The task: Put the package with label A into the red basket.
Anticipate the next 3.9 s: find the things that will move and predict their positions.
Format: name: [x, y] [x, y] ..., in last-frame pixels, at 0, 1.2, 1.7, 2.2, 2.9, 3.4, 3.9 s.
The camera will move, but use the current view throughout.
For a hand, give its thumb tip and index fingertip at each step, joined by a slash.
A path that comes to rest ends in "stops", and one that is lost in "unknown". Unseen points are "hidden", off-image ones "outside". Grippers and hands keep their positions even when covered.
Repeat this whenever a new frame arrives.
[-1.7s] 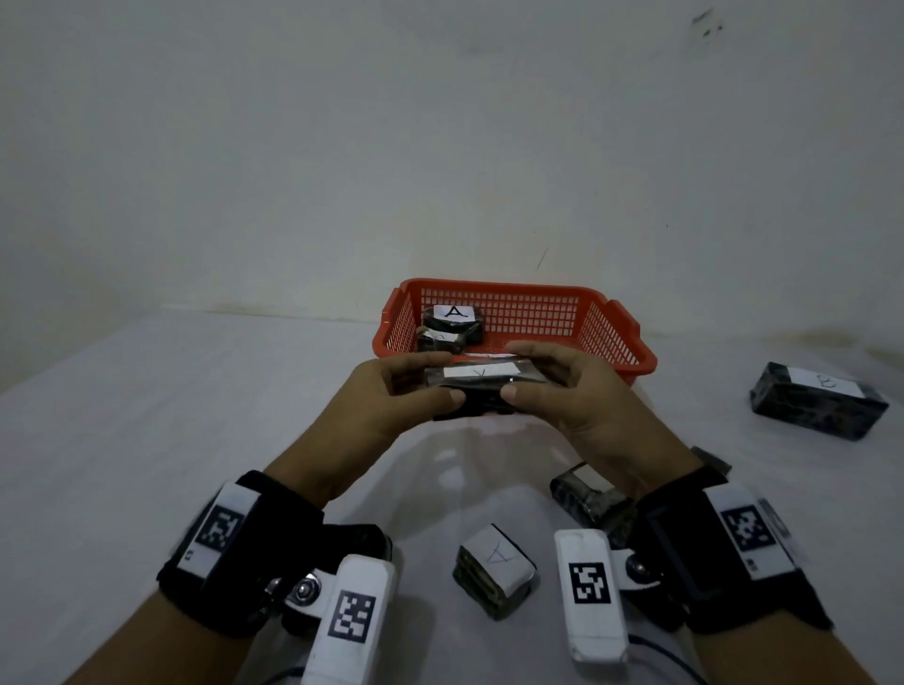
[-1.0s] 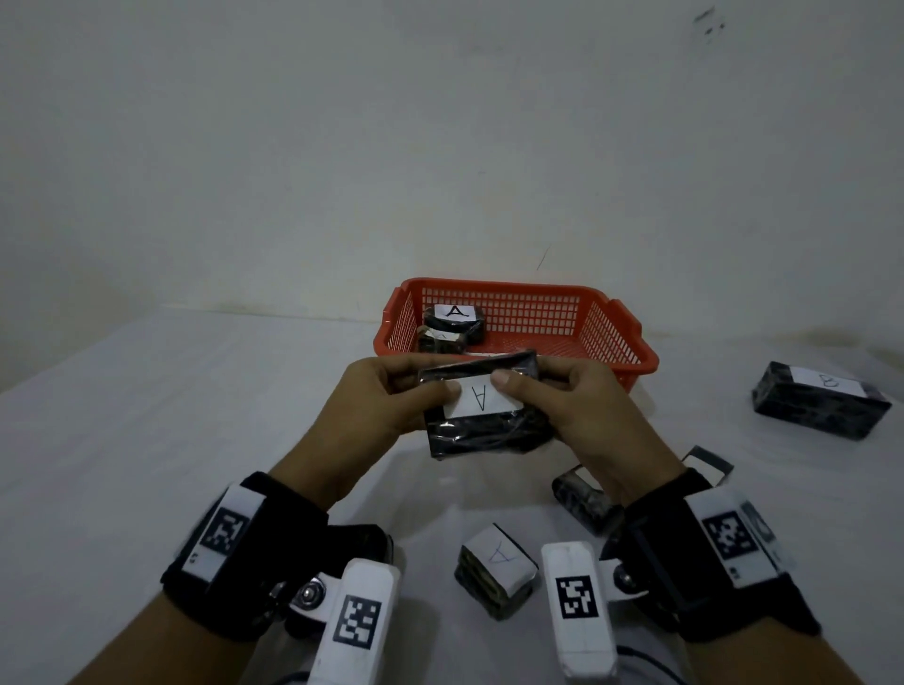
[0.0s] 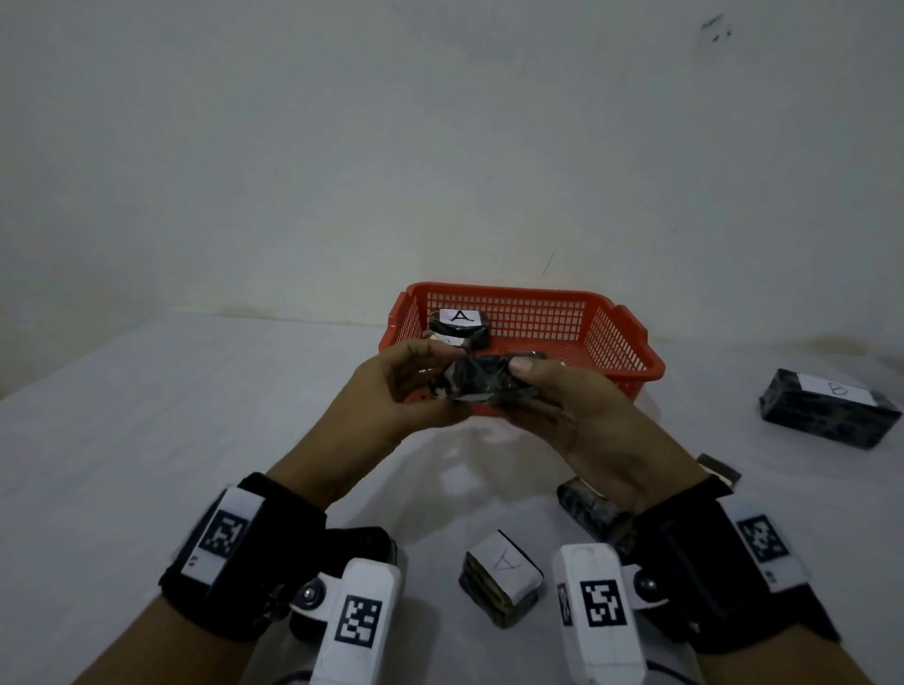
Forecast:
wide black package labeled A: [490, 379] [496, 406] [481, 373] [484, 394] [494, 386] [485, 369] [521, 363]
left hand: [470, 410]/[461, 363] [494, 409]/[469, 330] [450, 388]/[451, 338] [484, 388]/[475, 351] [492, 424]/[467, 346] [474, 373]/[440, 348] [475, 365]/[471, 341]
right hand: [512, 366]/[496, 368] [514, 383]/[511, 361] [529, 358]/[502, 363] [509, 400]/[501, 363] [516, 417]/[511, 341] [522, 368]/[502, 367] [546, 357]/[546, 349]

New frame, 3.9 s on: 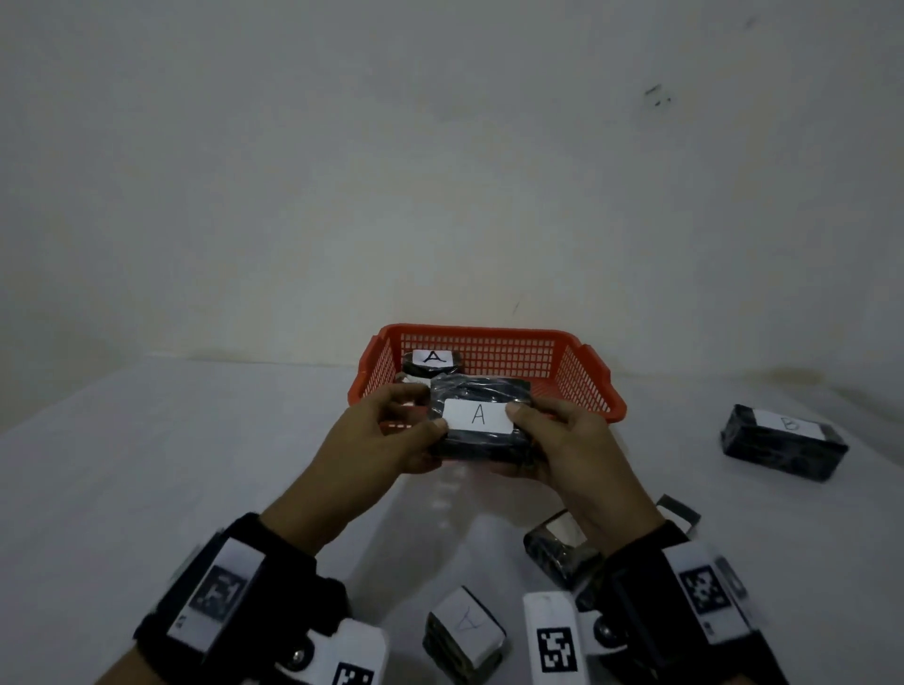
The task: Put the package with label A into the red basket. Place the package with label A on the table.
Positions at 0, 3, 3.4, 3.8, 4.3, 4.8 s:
wide black package labeled A: [480, 418] [497, 378] stops
long flat black package labeled A: [568, 545] [568, 545] [568, 545] [568, 545] [560, 528] [559, 476]
left hand: [438, 419]/[435, 395] [497, 316]/[482, 315] [535, 299]/[523, 286] [577, 427]/[565, 419] [588, 545]/[549, 532] [574, 497]/[559, 481]
right hand: [508, 408]/[509, 398] [528, 302]/[538, 301] [553, 313]/[560, 270] [609, 463]/[590, 403] [604, 527]/[578, 481] [588, 497]/[578, 456]

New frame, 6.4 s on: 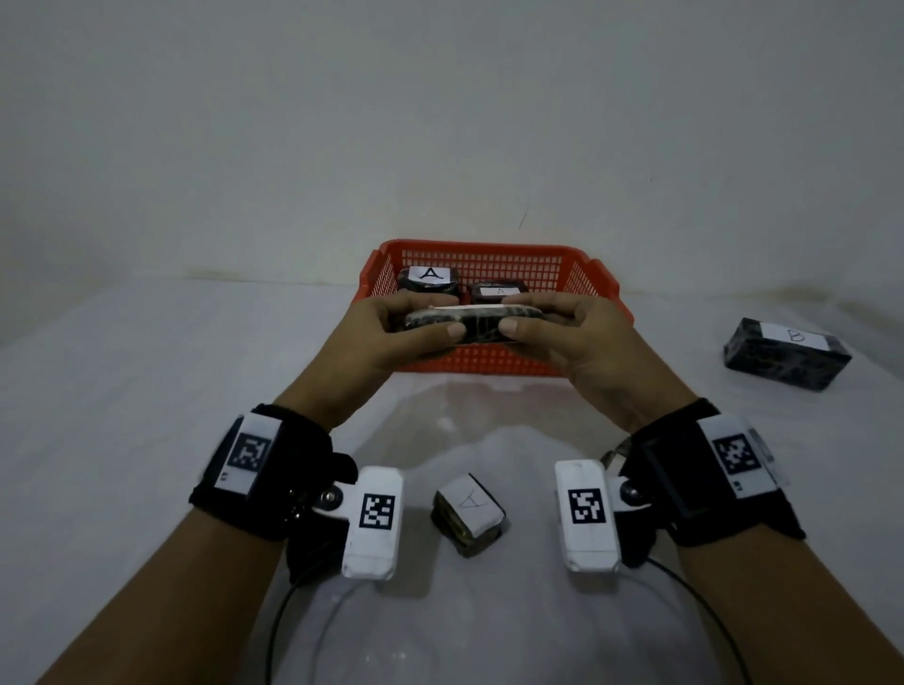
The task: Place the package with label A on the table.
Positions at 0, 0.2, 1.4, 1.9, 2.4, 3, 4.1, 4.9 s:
long flat black package labeled A: [475, 322] [476, 327] [488, 326] [494, 316] [492, 323] [494, 334] [485, 306] [486, 329]
left hand: [459, 329]/[458, 306] [458, 340]/[459, 304] [461, 331]/[463, 298] [473, 333]/[475, 297] [465, 336]/[466, 300] [472, 332]/[472, 296] [469, 341]/[467, 295] [485, 341]/[487, 297]
right hand: [509, 332]/[503, 306] [507, 340]/[502, 305] [509, 329]/[507, 301] [524, 318]/[509, 308] [502, 339]/[510, 300] [515, 327]/[508, 314] [530, 284]/[502, 287] [507, 338]/[489, 305]

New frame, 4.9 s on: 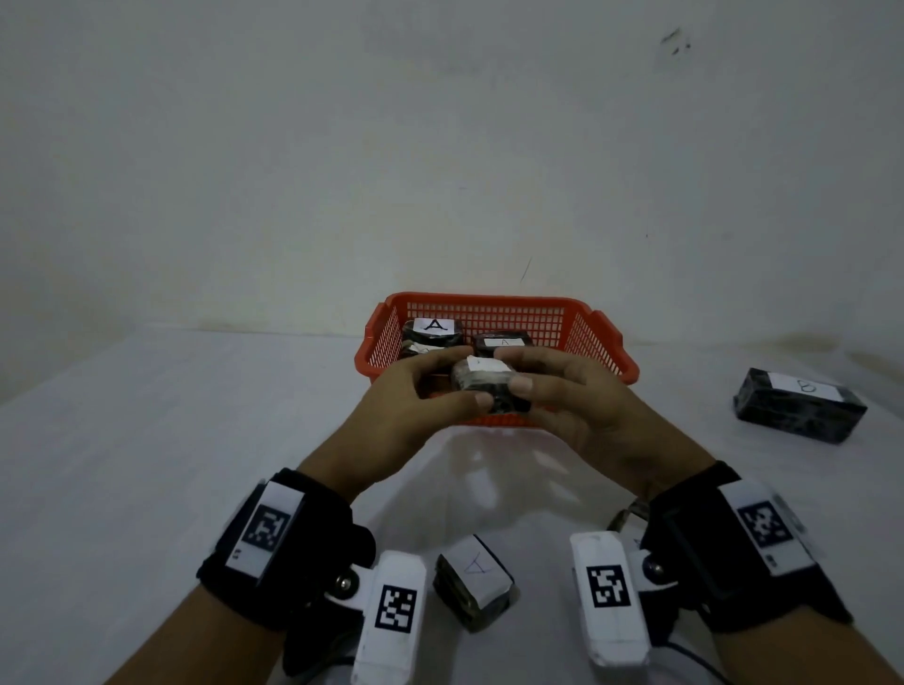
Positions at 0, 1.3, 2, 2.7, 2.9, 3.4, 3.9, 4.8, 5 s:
long flat black package labeled A: [490, 383] [495, 377] [508, 378] [487, 353] [504, 334] [631, 334] [863, 419] [877, 467] [881, 467]
left hand: [489, 397]/[491, 351] [483, 379]/[479, 328] [493, 378]/[517, 372] [461, 317]/[507, 353] [471, 298]/[519, 343] [604, 310]/[602, 297] [849, 392]/[826, 399] [867, 437]/[812, 434] [871, 437]/[824, 438]
right hand: [511, 394]/[492, 359] [513, 343]/[499, 356] [514, 366]/[497, 377] [524, 381]/[521, 351] [558, 352]/[546, 340] [695, 332]/[679, 342] outside outside outside

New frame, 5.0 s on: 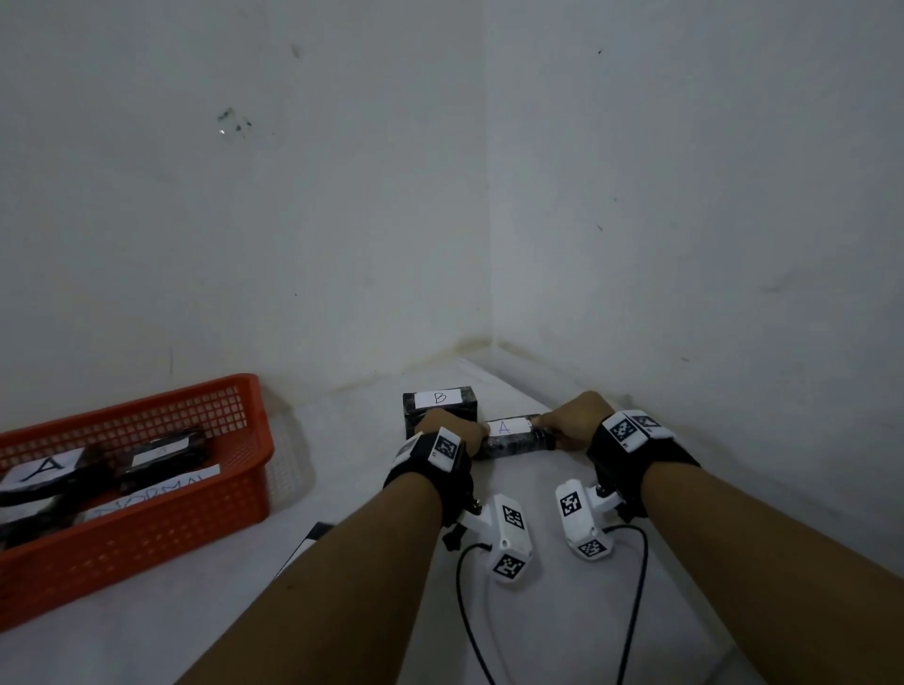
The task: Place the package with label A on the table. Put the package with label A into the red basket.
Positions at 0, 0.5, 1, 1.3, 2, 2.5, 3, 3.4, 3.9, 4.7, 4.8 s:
left hand: [487, 423]/[467, 433] [400, 412]/[389, 424] [164, 503]/[181, 489] outside/[55, 654] outside outside outside outside outside outside outside
right hand: [530, 426]/[553, 435] [506, 386]/[510, 385] [226, 477]/[253, 430] outside/[12, 623] outside outside outside outside outside outside outside

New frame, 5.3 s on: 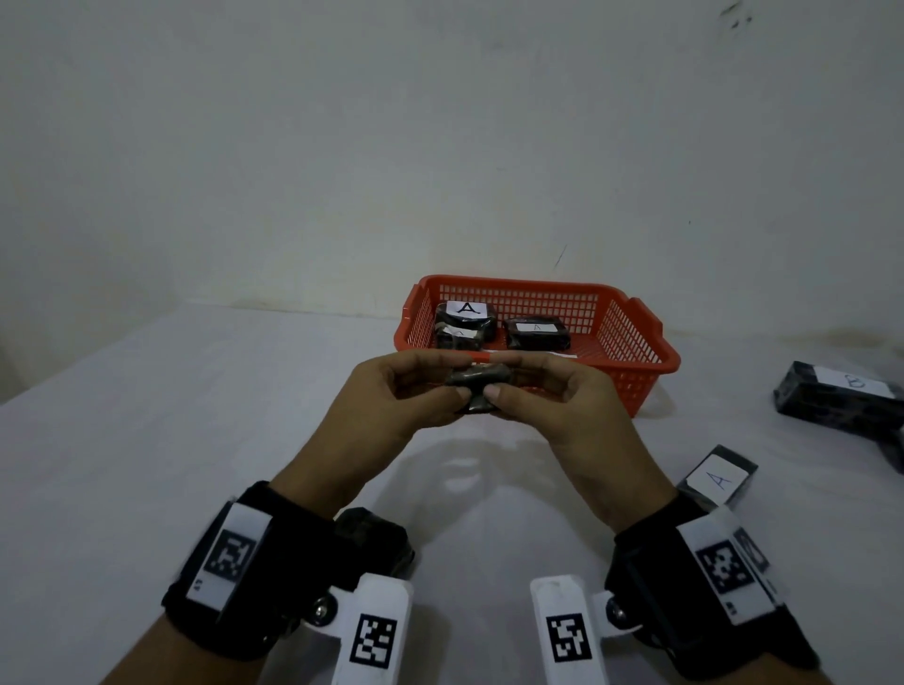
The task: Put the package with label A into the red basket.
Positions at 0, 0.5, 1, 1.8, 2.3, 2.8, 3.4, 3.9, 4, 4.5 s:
small dark package labeled A: [479, 387] [474, 390] [479, 402] [485, 384] [477, 389] [481, 399] [484, 398] [478, 396] [479, 397] [499, 340]
left hand: [459, 389]/[471, 359] [460, 398]/[461, 349] [458, 389]/[469, 367] [463, 392]/[466, 361] [462, 393]/[464, 349] [471, 393]/[478, 349] [475, 387]/[481, 355] [466, 377]/[471, 361] [475, 374]/[473, 360] [521, 300]/[504, 329]
right hand: [493, 389]/[491, 360] [507, 374]/[492, 362] [493, 389]/[487, 373] [499, 384]/[487, 366] [490, 399]/[489, 364] [492, 395]/[493, 367] [499, 391]/[491, 383] [485, 400]/[478, 380] [473, 413]/[474, 372] [499, 335]/[503, 318]

